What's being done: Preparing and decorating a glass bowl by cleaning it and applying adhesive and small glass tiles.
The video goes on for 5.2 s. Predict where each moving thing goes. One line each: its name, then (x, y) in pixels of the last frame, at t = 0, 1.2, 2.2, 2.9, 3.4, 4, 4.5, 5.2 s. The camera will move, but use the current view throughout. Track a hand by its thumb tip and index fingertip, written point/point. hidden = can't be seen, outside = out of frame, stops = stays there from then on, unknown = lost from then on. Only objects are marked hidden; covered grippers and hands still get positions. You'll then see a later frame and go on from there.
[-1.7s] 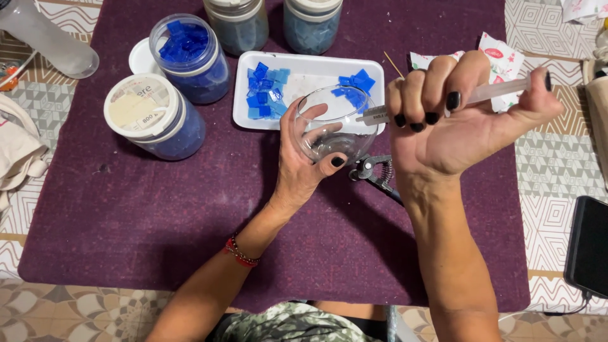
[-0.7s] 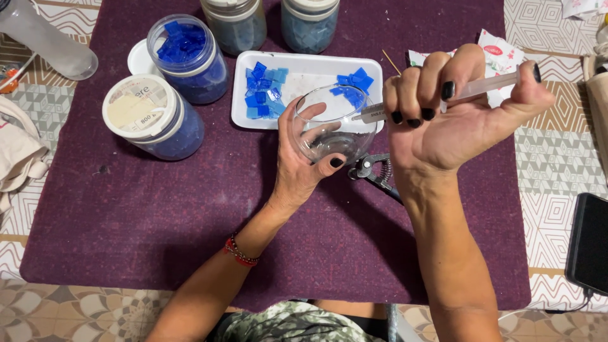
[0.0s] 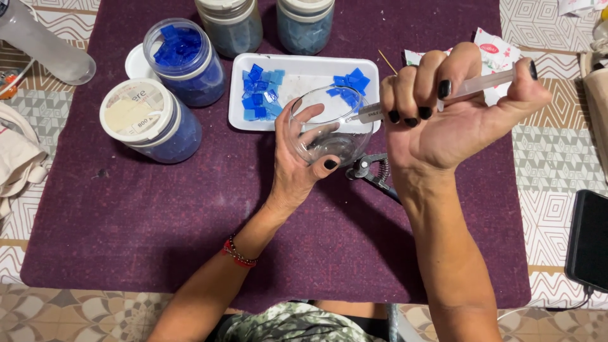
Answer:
plastic syringe: (438, 94) (452, 96) (460, 94) (465, 94) (468, 95) (474, 101) (454, 106) (453, 106)
left hand: (332, 163)/(297, 100) (328, 169)/(302, 102) (325, 173)/(304, 102) (325, 177)/(306, 101) (322, 178)/(308, 114) (295, 160)/(317, 97) (306, 163)/(316, 100) (307, 163)/(317, 101)
right hand: (533, 70)/(449, 99) (549, 69)/(462, 99) (564, 69)/(473, 96) (573, 68)/(480, 95) (576, 66)/(484, 98) outside/(499, 103) (559, 86)/(468, 107) (557, 83)/(464, 110)

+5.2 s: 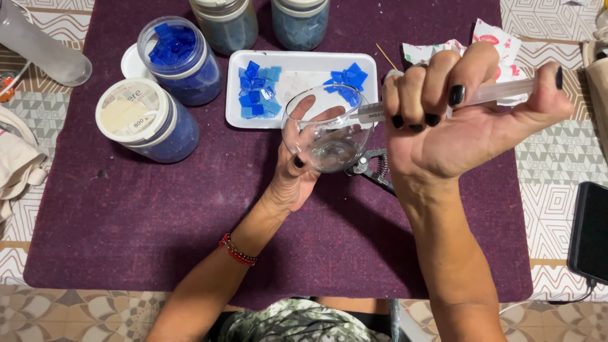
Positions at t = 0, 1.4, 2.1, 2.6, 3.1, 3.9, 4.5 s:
plastic syringe: (448, 99) (454, 96) (457, 94) (459, 93) (461, 90) (462, 88) (462, 94)
right hand: (553, 73)/(460, 103) (560, 68)/(468, 100) (565, 63)/(473, 97) (567, 62)/(473, 94) (572, 59)/(474, 93) (565, 56)/(476, 89) (572, 59)/(475, 96)

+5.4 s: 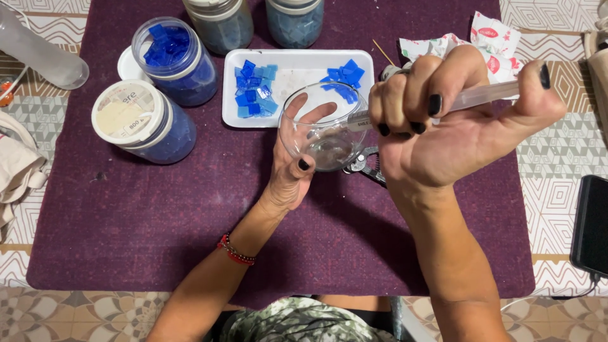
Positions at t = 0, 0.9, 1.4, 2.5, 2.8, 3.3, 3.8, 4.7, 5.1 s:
clear glass bowl: (324, 126) (326, 126) (320, 124) (310, 115) (312, 115) (312, 116) (314, 116) stops
plastic syringe: (437, 105) (417, 111) (452, 105) (415, 72) (413, 72) (417, 73) (423, 73) (447, 106) (445, 104)
left hand: (309, 164)/(306, 96) (312, 168)/(303, 95) (297, 163)/(303, 106) (265, 141)/(304, 100) (261, 148)/(304, 101) (262, 148)/(303, 103) (261, 150)/(304, 103) (260, 149)/(308, 95) (268, 145)/(310, 96)
right hand: (539, 72)/(441, 107) (513, 85)/(420, 116) (594, 114)/(476, 108) (500, 37)/(444, 38) (498, 36)/(440, 39) (507, 37)/(443, 42) (516, 40)/(449, 40) (560, 101)/(460, 108) (556, 99)/(455, 110)

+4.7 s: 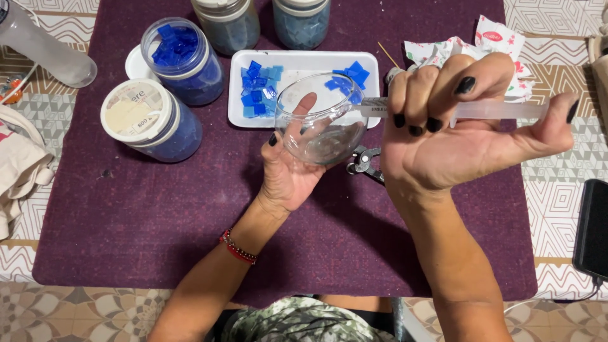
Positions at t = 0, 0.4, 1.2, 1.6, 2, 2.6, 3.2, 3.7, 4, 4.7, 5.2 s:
plastic syringe: (454, 108) (452, 107) (453, 104) (454, 104) (455, 102) (457, 100) (470, 99) (453, 104) (456, 102) (458, 98) (461, 99)
left hand: (267, 149)/(313, 96) (275, 145)/(315, 97) (278, 140)/(316, 97) (279, 141)/(318, 99) (278, 141)/(318, 100) (277, 140)/(321, 100) (271, 143)/(318, 100) (274, 145)/(318, 98) (273, 147)/(319, 98) (269, 149)/(320, 99) (268, 151)/(324, 100)
right hand: (566, 104)/(467, 111) (561, 103)/(462, 112) (558, 92)/(458, 107) (565, 88)/(459, 104) (565, 90)/(459, 108) (564, 87)/(460, 99) (585, 88)/(485, 105) (559, 85)/(456, 106) (563, 80)/(462, 102) (567, 75)/(464, 100) (573, 75)/(467, 98)

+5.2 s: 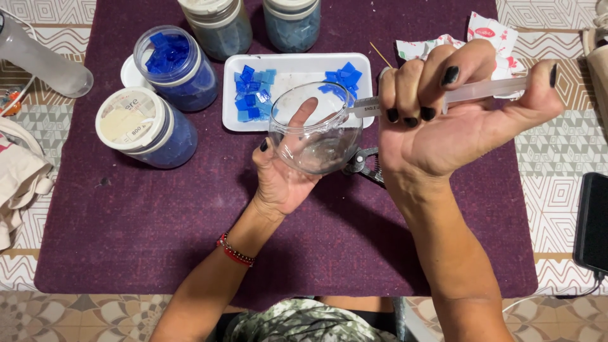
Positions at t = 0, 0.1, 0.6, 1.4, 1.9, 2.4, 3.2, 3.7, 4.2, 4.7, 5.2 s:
clear glass bowl: (315, 127) (315, 127) (314, 130) (314, 132) (314, 133) (287, 118) (254, 104) (222, 90) (230, 92) (237, 94) (227, 91)
plastic syringe: (444, 96) (444, 96) (447, 96) (450, 95) (451, 90) (405, 44) (336, 28) (322, 65) (339, 47) (348, 41) (357, 34)
left hand: (259, 154)/(316, 101) (260, 150)/(315, 101) (257, 153)/(317, 102) (254, 153)/(319, 101) (254, 154)/(321, 101) (232, 147)/(297, 94) (201, 142)/(267, 77) (181, 122)/(231, 65) (184, 126)/(238, 74) (190, 132)/(242, 70) (186, 122)/(235, 70)
right hand: (551, 69)/(450, 95) (551, 69)/(451, 97) (551, 72)/(452, 97) (556, 70)/(453, 93) (555, 63)/(455, 90) (463, 15)/(410, 7) (331, 56)/(313, 44) (324, 84)/(316, 95) (342, 72)/(344, 106) (347, 67)/(351, 107) (372, 51)/(363, 43)

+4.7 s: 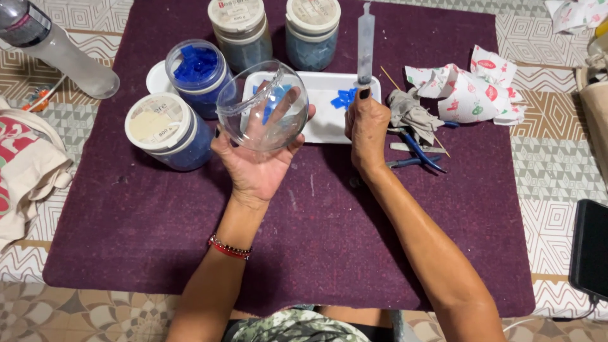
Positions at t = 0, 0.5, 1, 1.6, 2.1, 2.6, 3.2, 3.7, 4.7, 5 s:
clear glass bowl: (262, 105) (253, 102) (257, 103) (262, 104) (267, 105) (272, 107) (274, 108) (284, 108) (295, 108) (295, 106)
plastic syringe: (365, 65) (373, 61) (421, 58) (429, 66) (415, 78) (405, 116) (424, 114) (423, 110) (404, 106) (404, 106)
white foam tray with blue tiles: (313, 107) (313, 107) (313, 107) (313, 107) (313, 107) (313, 107) (313, 107) (313, 107) (314, 124) (314, 124)
left hand: (218, 136)/(267, 84) (215, 128)/(260, 83) (215, 133)/(264, 85) (222, 128)/(268, 92) (227, 129)/(276, 86) (233, 131)/(279, 87) (236, 132)/(279, 89) (244, 128)/(283, 88) (271, 119)/(276, 99) (269, 119)/(277, 100)
right hand: (363, 87)/(363, 124) (386, 75)/(377, 67) (431, 87)/(423, 90) (416, 107)/(428, 100) (431, 105)/(434, 119) (417, 129)/(430, 142) (426, 141)/(436, 153) (424, 130)/(432, 126) (346, 161)/(343, 164) (368, 124)/(363, 121)

